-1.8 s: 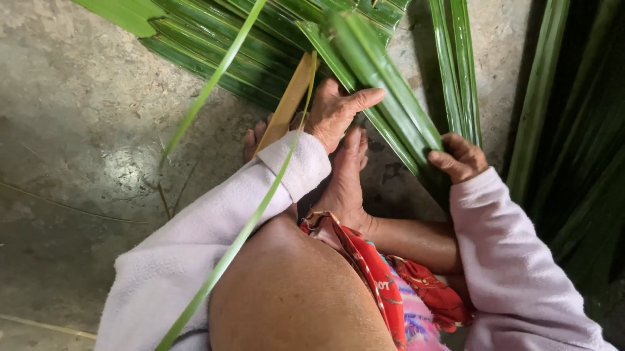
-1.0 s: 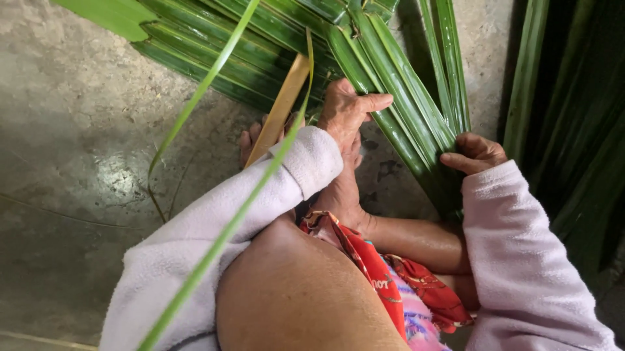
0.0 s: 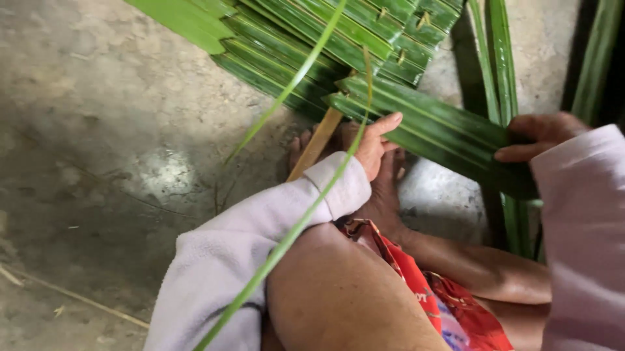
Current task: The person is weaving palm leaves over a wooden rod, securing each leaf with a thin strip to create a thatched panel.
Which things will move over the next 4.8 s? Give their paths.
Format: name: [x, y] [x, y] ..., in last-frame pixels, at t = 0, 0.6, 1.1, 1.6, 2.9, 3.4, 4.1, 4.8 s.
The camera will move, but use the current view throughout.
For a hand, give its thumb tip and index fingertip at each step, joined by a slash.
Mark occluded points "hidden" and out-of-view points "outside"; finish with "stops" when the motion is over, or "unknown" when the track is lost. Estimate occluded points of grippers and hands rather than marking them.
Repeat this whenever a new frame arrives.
pair of broad green palm leaves: [449, 135] [358, 120] [350, 105] [350, 109] [345, 94] [348, 92] [349, 97] [352, 98]
left hand: [396, 119]/[399, 115] [285, 72]/[261, 73] [243, 56]/[229, 66] [247, 59]/[216, 68] [278, 35]/[243, 44] [281, 48]/[292, 54] [327, 74]/[320, 77] [334, 76]/[326, 82]
right hand: [506, 160]/[508, 141] [393, 146]/[392, 127] [395, 129]/[398, 105] [400, 141]/[393, 118] [385, 128]/[387, 102] [392, 125]/[383, 84] [385, 122]/[376, 81] [394, 119]/[378, 79]

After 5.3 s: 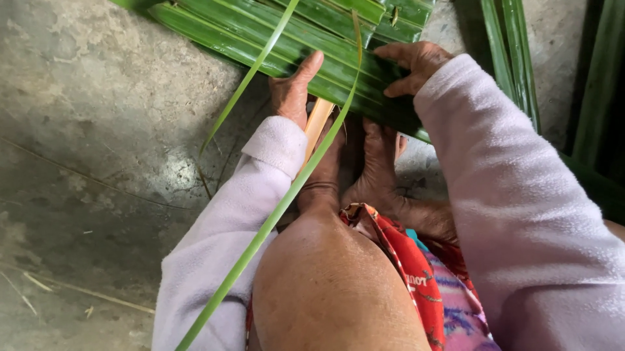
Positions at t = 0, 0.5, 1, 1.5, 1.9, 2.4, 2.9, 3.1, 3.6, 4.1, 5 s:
pair of broad green palm leaves: [347, 80] [353, 85] [411, 109] [409, 112] [408, 112] [399, 111] [399, 100] [397, 100] [401, 105] [393, 103] [267, 65]
left hand: [318, 59]/[306, 55] [313, 59]/[310, 63] [316, 60]/[294, 58] [322, 57]/[292, 48] [327, 63]/[310, 54] [320, 74]/[306, 73] [325, 61]/[290, 60] [324, 60]/[287, 65] [321, 80]/[313, 86] [305, 108]/[298, 97] [243, 66]/[269, 52]
right hand: [396, 95]/[373, 52] [391, 96]/[390, 45] [360, 120]/[383, 80] [313, 96]/[367, 85] [328, 70]/[347, 84] [327, 79]/[336, 70] [325, 64]/[340, 74] [320, 62]/[338, 72] [324, 70]/[342, 70] [319, 69]/[335, 68] [320, 73]/[334, 74]

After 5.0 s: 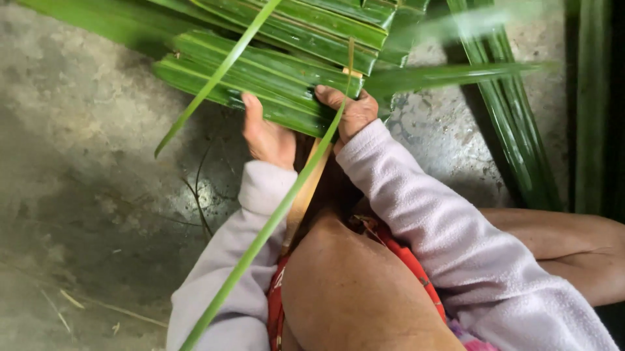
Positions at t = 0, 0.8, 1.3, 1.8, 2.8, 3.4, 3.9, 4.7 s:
pair of broad green palm leaves: [269, 86] [261, 80] [209, 62] [218, 80] [225, 98] [222, 59] [225, 50] [222, 45]
left hand: [246, 89]/[270, 74] [225, 58]/[226, 62] [245, 65]/[213, 71] [242, 67]/[224, 84] [250, 87]/[245, 95] [243, 55]/[227, 81] [240, 50]/[224, 67] [238, 47]/[223, 70]
right hand: [316, 90]/[330, 89] [322, 95]/[331, 91] [324, 97]/[334, 93] [316, 86]/[330, 86] [338, 93]/[349, 91] [338, 76]/[350, 69] [342, 80]/[378, 48] [356, 82]/[374, 60]

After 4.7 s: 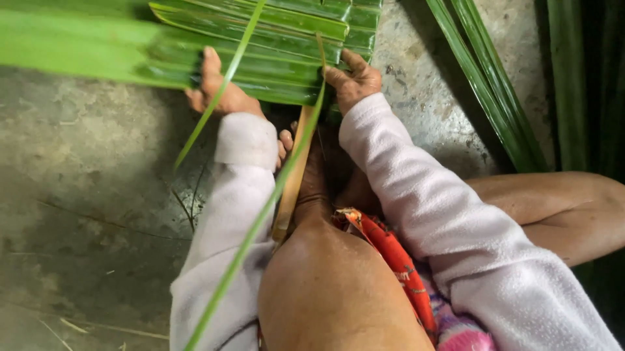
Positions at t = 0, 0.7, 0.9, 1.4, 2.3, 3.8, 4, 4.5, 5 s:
pair of broad green palm leaves: [186, 59] [185, 53] [186, 54] [184, 45] [190, 55] [193, 62] [197, 72] [192, 64] [183, 62]
thatched leaf panel on wooden rod: [278, 14] [278, 14] [278, 14] [278, 14] [278, 14] [275, 19] [276, 28] [277, 24] [232, 11]
left hand: [202, 59]/[193, 83] [203, 52]/[199, 73] [205, 53]/[208, 63] [205, 42]/[207, 55] [216, 47]/[204, 75] [296, 76]/[296, 74] [307, 61]/[293, 74] [296, 67]/[287, 74] [288, 72]/[284, 74]
right hand: [327, 79]/[344, 54] [331, 81]/[355, 46] [335, 82]/[357, 45] [336, 76]/[356, 39] [321, 59]/[334, 57] [320, 62]/[342, 56] [306, 66]/[343, 59] [315, 64]/[344, 61] [321, 18]/outside

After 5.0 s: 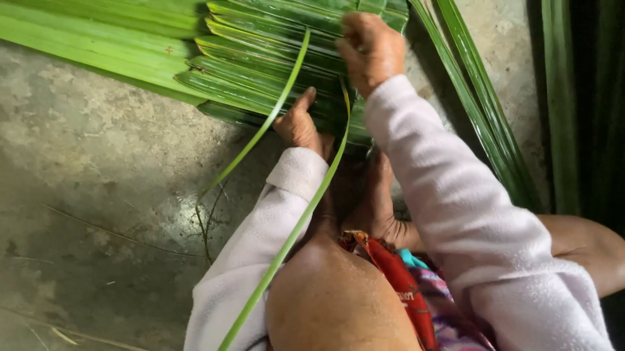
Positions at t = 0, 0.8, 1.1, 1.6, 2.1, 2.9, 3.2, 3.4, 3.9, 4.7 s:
long thin green binding strip: [295, 232] [274, 111] [285, 45] [414, 63] [404, 77] [245, 92] [250, 69] [247, 102] [252, 151] [219, 172]
thatched leaf panel on wooden rod: [283, 39] [282, 29] [276, 38] [283, 46] [283, 48] [282, 43] [286, 39] [289, 37] [290, 31] [303, 28]
left hand: [308, 93]/[303, 95] [307, 97]/[303, 95] [306, 97]/[304, 97] [296, 90]/[293, 90] [296, 90]/[295, 90] [298, 87]/[297, 89] [294, 88]/[295, 88] [298, 89]/[297, 88] [295, 76]/[302, 76] [311, 76]/[301, 79]
right hand: [344, 48]/[344, 26] [318, 38]/[314, 37] [332, 27]/[325, 25] [342, 89]/[344, 82] [333, 86]/[330, 83] [325, 78]/[328, 77] [323, 75]/[326, 72] [327, 77]/[328, 79] [329, 76]/[327, 72] [338, 99]/[337, 94]

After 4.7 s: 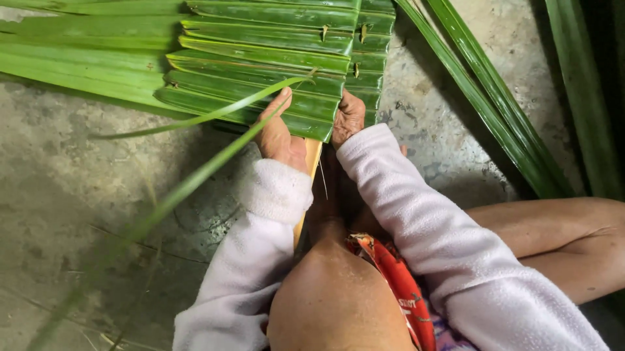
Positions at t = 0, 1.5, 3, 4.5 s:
long thin green binding strip: [186, 190] [213, 224] [194, 226] [203, 231]
thatched leaf panel on wooden rod: [273, 41] [268, 42] [267, 44] [262, 51]
right hand: [316, 103]/[318, 98] [320, 111]/[319, 107] [321, 109]/[318, 104] [299, 113]/[300, 102]

